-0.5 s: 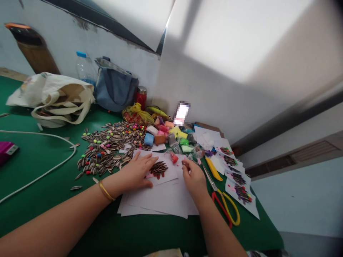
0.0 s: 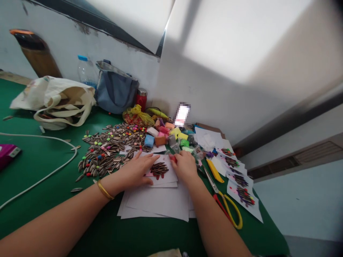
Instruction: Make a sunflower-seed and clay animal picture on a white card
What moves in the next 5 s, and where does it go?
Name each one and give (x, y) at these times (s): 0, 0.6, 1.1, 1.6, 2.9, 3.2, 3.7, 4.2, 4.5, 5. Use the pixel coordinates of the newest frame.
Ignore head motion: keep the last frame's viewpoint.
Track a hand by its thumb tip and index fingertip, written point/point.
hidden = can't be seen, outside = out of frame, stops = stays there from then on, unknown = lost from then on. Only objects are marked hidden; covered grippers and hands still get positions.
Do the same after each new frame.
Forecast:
small clear bag of red clay: (173, 158) (165, 166) (165, 167) (164, 169) (164, 169) (165, 169) (169, 166) (183, 154) (175, 152) (182, 157)
small piece of red clay: hidden hidden hidden hidden hidden hidden hidden (153, 152) (158, 155) (162, 170)
left hand: (152, 179)/(161, 158) (158, 162)/(157, 161) (161, 165)/(157, 164) (159, 170)/(164, 170) (160, 170)/(162, 171) (161, 171)/(163, 172) (162, 166)/(163, 165) (153, 153)/(154, 151) (158, 159)/(159, 155) (164, 172)/(161, 174)
right hand: (172, 159)/(175, 159) (166, 168)/(165, 162) (165, 169)/(166, 163) (164, 171)/(166, 169) (165, 169)/(166, 168) (164, 172)/(167, 169) (167, 168)/(171, 163) (181, 157)/(182, 153) (178, 160)/(174, 154) (162, 172)/(162, 171)

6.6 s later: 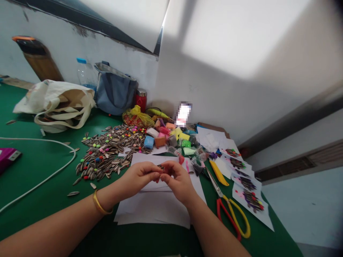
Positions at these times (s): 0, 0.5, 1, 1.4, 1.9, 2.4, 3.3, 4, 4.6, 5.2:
left hand: (161, 175)/(164, 176) (163, 173)/(157, 170) (162, 172)/(161, 175) (162, 179)/(162, 173) (161, 172)/(160, 174) (160, 172)/(163, 171) (161, 171)/(159, 176) (162, 172)/(159, 180) stops
right hand: (160, 175)/(162, 166) (159, 176)/(157, 170) (161, 177)/(159, 169) (163, 175)/(162, 177) (161, 173)/(160, 171) (162, 175)/(159, 168) (160, 180)/(157, 168) (159, 179)/(157, 169) (162, 175)/(158, 172) (164, 177)/(162, 179)

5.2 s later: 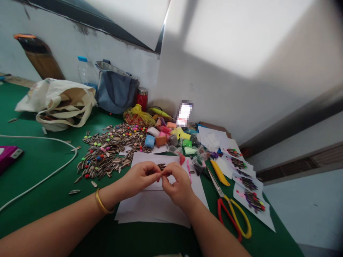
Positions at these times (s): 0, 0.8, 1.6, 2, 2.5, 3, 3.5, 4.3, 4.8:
left hand: (162, 174)/(161, 178) (162, 174)/(162, 176) (162, 169)/(164, 168) (161, 173)/(158, 171) (160, 166)/(158, 167) (156, 159)/(156, 165) (135, 142)/(160, 144) (125, 146)/(153, 146) (126, 145)/(154, 146)
right hand: (165, 176)/(162, 178) (165, 175)/(163, 177) (163, 172)/(161, 169) (161, 174)/(162, 176) (164, 171)/(161, 171) (157, 180)/(155, 179) (135, 221)/(136, 177) (132, 229)/(131, 182) (134, 215)/(137, 174)

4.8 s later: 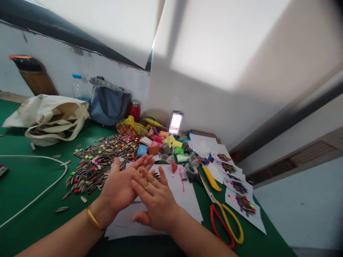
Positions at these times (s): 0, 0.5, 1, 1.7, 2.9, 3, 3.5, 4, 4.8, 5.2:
small piece of red clay: hidden hidden hidden hidden (161, 171) (158, 173) (150, 174) (148, 176) (147, 177) hidden
small piece of red clay: hidden hidden hidden hidden (141, 162) (143, 169) hidden hidden hidden hidden
left hand: (119, 157)/(147, 157) (122, 157)/(148, 158) (119, 157)/(146, 157) (117, 155)/(143, 155) (142, 162)/(142, 162) (145, 170)/(144, 170) (144, 178)/(144, 180) stops
right hand: (125, 229)/(129, 185) (123, 228)/(128, 184) (122, 235)/(123, 193) (123, 228)/(126, 188) (164, 170)/(163, 170) (161, 173)/(159, 171) (154, 174)/(151, 173) (151, 173)/(149, 174) (151, 175)/(147, 176) (154, 172)/(149, 173)

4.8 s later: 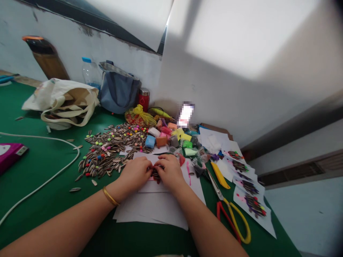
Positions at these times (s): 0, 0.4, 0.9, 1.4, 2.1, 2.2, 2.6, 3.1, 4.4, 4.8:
left hand: (151, 169)/(150, 170) (150, 168)/(151, 169) (159, 165)/(155, 161) (161, 168)/(161, 169) (162, 167)/(161, 170) (162, 167)/(160, 169) (163, 169)/(162, 172) (161, 167)/(161, 175) (129, 146)/(153, 146) (130, 147)/(153, 148)
right hand: (157, 166)/(154, 166) (160, 163)/(156, 163) (166, 166)/(160, 162) (160, 172)/(157, 165) (163, 168)/(162, 166) (163, 168)/(161, 166) (165, 168)/(161, 167) (162, 171)/(159, 168) (136, 201)/(136, 174) (135, 203)/(134, 177)

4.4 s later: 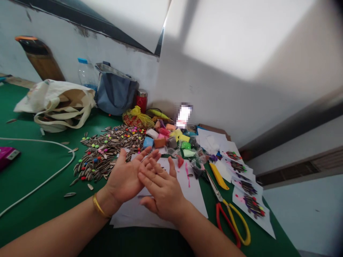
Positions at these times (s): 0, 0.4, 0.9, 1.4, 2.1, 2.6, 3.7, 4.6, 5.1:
small piece of red clay: hidden hidden hidden hidden hidden (141, 186) (160, 173) (155, 172) (154, 172)
left hand: (126, 149)/(151, 148) (127, 150)/(151, 150) (129, 149)/(153, 149) (130, 149)/(154, 150) (130, 150)/(153, 150) (132, 150)/(155, 151) (152, 172)/(153, 173) stops
right hand: (133, 205)/(134, 177) (133, 208)/(131, 180) (136, 201)/(137, 177) (137, 200)/(139, 175) (139, 198)/(137, 181) (144, 186)/(142, 184) (162, 173)/(158, 173) (157, 172)/(155, 171) (156, 173)/(154, 172)

